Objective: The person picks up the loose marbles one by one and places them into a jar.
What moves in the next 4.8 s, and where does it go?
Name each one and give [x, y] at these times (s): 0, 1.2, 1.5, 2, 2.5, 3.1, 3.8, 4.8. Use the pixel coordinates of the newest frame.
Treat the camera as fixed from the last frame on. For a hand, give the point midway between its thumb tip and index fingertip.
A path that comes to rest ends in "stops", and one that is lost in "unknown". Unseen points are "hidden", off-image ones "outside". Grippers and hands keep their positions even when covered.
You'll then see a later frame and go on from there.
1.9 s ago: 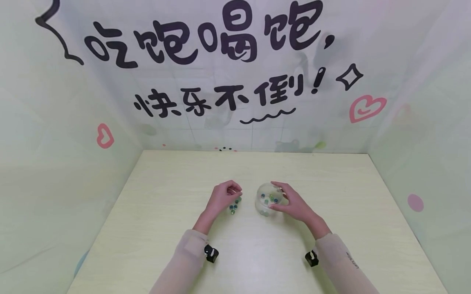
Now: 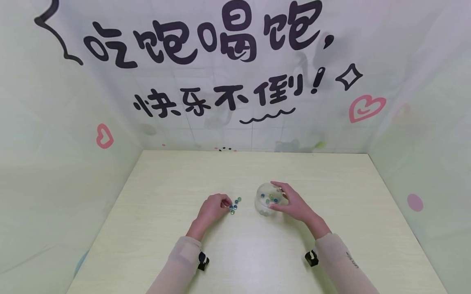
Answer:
blue glass marble: [230, 207] [233, 200] [236, 197] [241, 194] [249, 192] [258, 193] hidden hidden
left hand: [224, 207] [227, 200] [230, 197] [236, 195] [244, 193] [251, 193] [249, 194] [232, 201]

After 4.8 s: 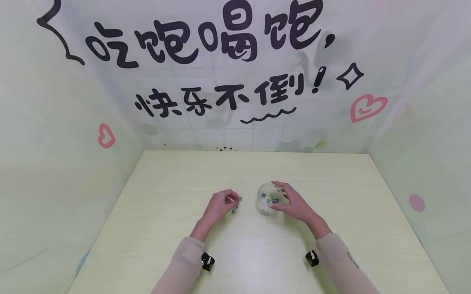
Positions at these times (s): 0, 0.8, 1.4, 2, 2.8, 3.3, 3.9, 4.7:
green glass marble: [233, 212] [233, 212] [233, 212] [234, 211] [237, 205] [239, 198] [251, 192] [265, 188]
left hand: [232, 201] [228, 208] [227, 211] [228, 212] [230, 205] [232, 198] [243, 191] [259, 187]

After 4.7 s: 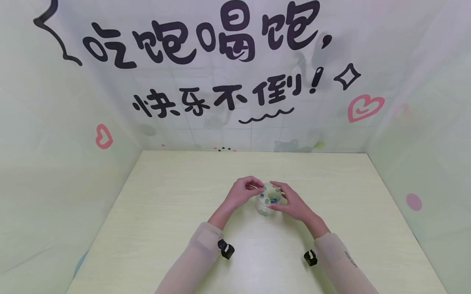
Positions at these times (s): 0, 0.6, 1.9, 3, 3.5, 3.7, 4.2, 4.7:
left hand: [257, 187] [255, 187] [235, 194] [229, 205] stops

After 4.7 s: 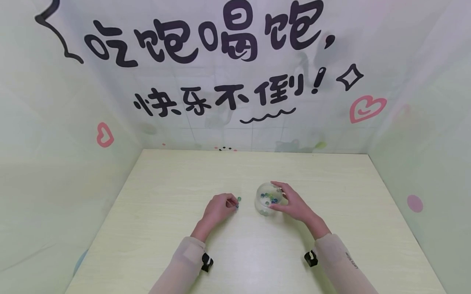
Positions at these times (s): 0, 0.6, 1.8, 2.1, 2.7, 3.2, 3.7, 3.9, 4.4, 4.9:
dark blue glass marble: [237, 206] [239, 201] [246, 193] [250, 192] [257, 192] [262, 194] hidden hidden hidden hidden
left hand: [231, 207] [234, 201] [241, 193] [244, 192] [250, 192] [255, 194] [249, 194] [246, 194] [241, 196] [237, 197]

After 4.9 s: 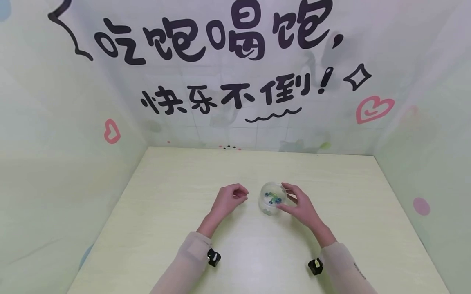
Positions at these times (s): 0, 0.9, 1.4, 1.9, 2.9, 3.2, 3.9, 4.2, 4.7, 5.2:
teal glass marble: hidden hidden [240, 200] [240, 200] [240, 200] [240, 200] [239, 197] [241, 196] [243, 194] [249, 192]
left hand: [241, 195] [237, 196] [234, 199] [234, 200] [232, 201] [233, 201] [233, 198] [234, 197] [238, 194] [243, 192]

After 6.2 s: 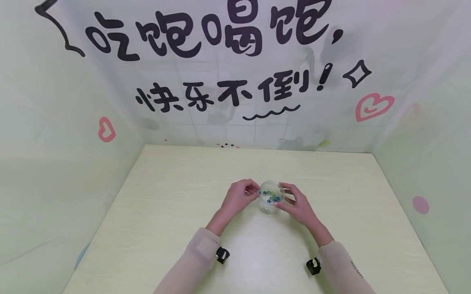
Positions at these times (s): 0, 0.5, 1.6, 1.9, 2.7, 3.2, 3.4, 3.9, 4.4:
left hand: [253, 192] [255, 192] [236, 190] [235, 191] [234, 194] stops

